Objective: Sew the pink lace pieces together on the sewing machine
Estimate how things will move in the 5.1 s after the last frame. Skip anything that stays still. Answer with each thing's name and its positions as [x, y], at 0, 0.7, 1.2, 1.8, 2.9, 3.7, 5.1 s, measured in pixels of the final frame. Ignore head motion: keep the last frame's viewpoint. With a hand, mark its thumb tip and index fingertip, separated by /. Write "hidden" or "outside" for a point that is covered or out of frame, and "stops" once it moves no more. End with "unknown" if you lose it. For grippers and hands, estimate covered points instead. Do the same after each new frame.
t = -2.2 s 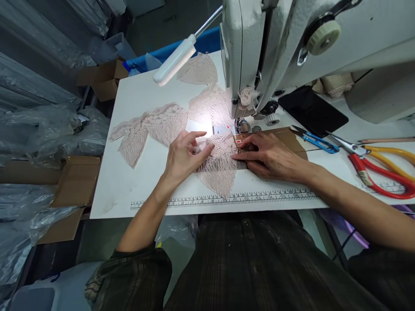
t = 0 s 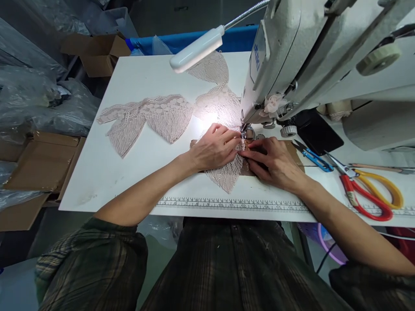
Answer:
pink lace piece: [227, 161] [229, 155] [226, 146] [228, 142] [226, 139] [225, 141] [222, 135]
left hand: [237, 151]/[240, 145] [237, 151]/[240, 142] [233, 133]/[235, 126] [232, 165]/[228, 161] [231, 159]/[238, 160] [235, 169]/[235, 170] [236, 157]/[237, 159]
right hand: [249, 163]/[239, 156] [249, 156]/[240, 148] [247, 156]/[239, 147] [258, 151]/[249, 143] [249, 170]/[238, 170] [254, 160]/[239, 152] [250, 154]/[242, 143]

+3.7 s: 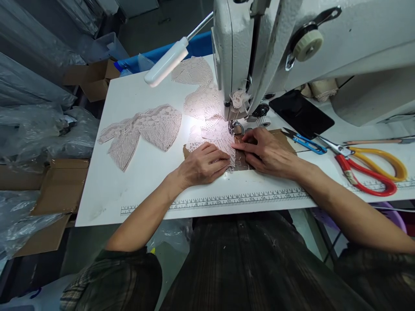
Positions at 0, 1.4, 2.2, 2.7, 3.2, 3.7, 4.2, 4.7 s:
pink lace piece: [214, 140] [210, 134] [211, 134] [212, 134] [209, 129] stops
left hand: [228, 166]/[228, 167] [227, 154]/[228, 155] [228, 154]/[230, 156] [228, 160]/[230, 157] [230, 161]/[228, 156] [229, 160]/[229, 150] [228, 158]/[229, 144] [228, 158]/[229, 139]
right hand: [246, 154]/[230, 148] [241, 149]/[232, 139] [247, 150]/[231, 145] [246, 152]/[231, 149] [244, 151]/[231, 147] [240, 148]/[233, 139] stops

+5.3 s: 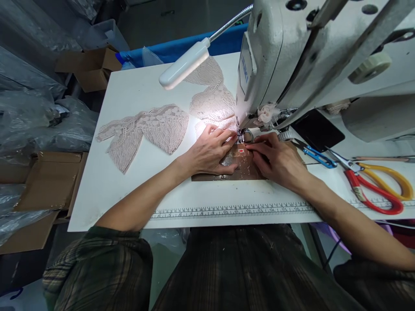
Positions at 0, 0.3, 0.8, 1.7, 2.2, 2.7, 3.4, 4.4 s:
pink lace piece: [218, 130] [217, 130] [217, 129] [216, 128] [216, 121] [214, 101] [214, 111] [214, 111]
pink lace piece: [144, 130] [144, 130] [144, 130] [144, 130] [144, 130] [144, 130] [149, 135] [201, 177]
left hand: [237, 166]/[239, 142] [236, 163]/[238, 141] [235, 163]/[239, 142] [235, 163]/[240, 141] [230, 144]/[229, 121] [221, 106]/[220, 108] [165, 133]/[164, 142] [192, 171]/[191, 172]
right hand: [254, 154]/[246, 150] [257, 153]/[251, 148] [262, 132]/[255, 145] [254, 156]/[252, 147] [263, 149]/[259, 146] [259, 153]/[256, 143] [255, 166]/[249, 155] [190, 160]/[194, 163]

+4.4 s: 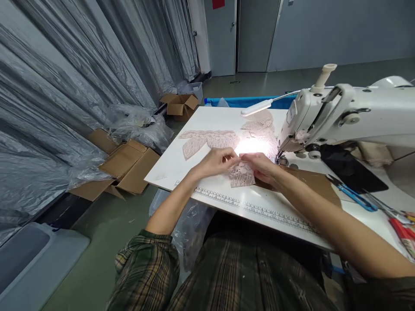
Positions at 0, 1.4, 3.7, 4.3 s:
pink lace piece: [241, 170] [293, 185] [260, 175] [261, 176]
left hand: [240, 160]/[237, 164] [262, 195]/[268, 180] [254, 172]/[250, 161] [256, 173]/[250, 162]
right hand: [237, 158]/[238, 161] [312, 178]/[317, 185] [281, 178]/[270, 170] [283, 178]/[270, 172]

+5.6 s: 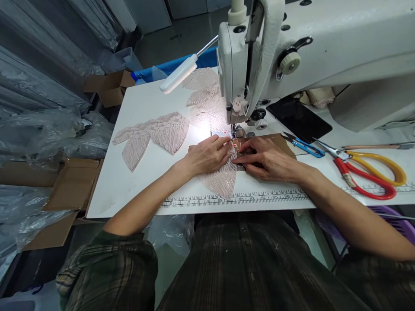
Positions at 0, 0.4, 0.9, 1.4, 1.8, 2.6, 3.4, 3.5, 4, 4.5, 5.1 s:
pink lace piece: [222, 167] [221, 162] [222, 159] [223, 160] [224, 156] [220, 146] [220, 144] [218, 144] stops
left hand: [229, 155]/[232, 148] [230, 150]/[231, 142] [228, 151]/[232, 140] [229, 151]/[233, 140] [230, 156]/[232, 147] [225, 136]/[223, 127] [227, 161]/[222, 165] [227, 159]/[222, 164] [227, 161]/[222, 165] [229, 158]/[222, 161] [228, 162]/[227, 165]
right hand: [245, 166]/[230, 165] [243, 161]/[233, 159] [242, 160]/[233, 158] [245, 160]/[233, 157] [243, 158]/[232, 153] [243, 156]/[233, 150] [247, 153]/[236, 149] [238, 167]/[231, 158] [233, 179]/[234, 168] [233, 167]/[235, 167] [248, 147]/[240, 142]

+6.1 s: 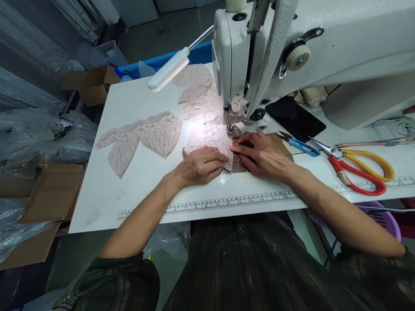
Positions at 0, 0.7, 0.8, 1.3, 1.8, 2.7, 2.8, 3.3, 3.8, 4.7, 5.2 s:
pink lace piece: [212, 143] [211, 142] [212, 142] [212, 140] [216, 142] [212, 140] [212, 139] [211, 140] [209, 135] [207, 133] [207, 131]
left hand: [222, 167]/[225, 170] [223, 165]/[224, 170] [223, 164]/[224, 170] [224, 160]/[229, 161] [219, 142]/[217, 147] [225, 159]/[226, 163] [225, 159]/[227, 162] [226, 168]/[228, 166] [226, 168]/[225, 165] [226, 162]/[227, 152] [226, 160]/[227, 146]

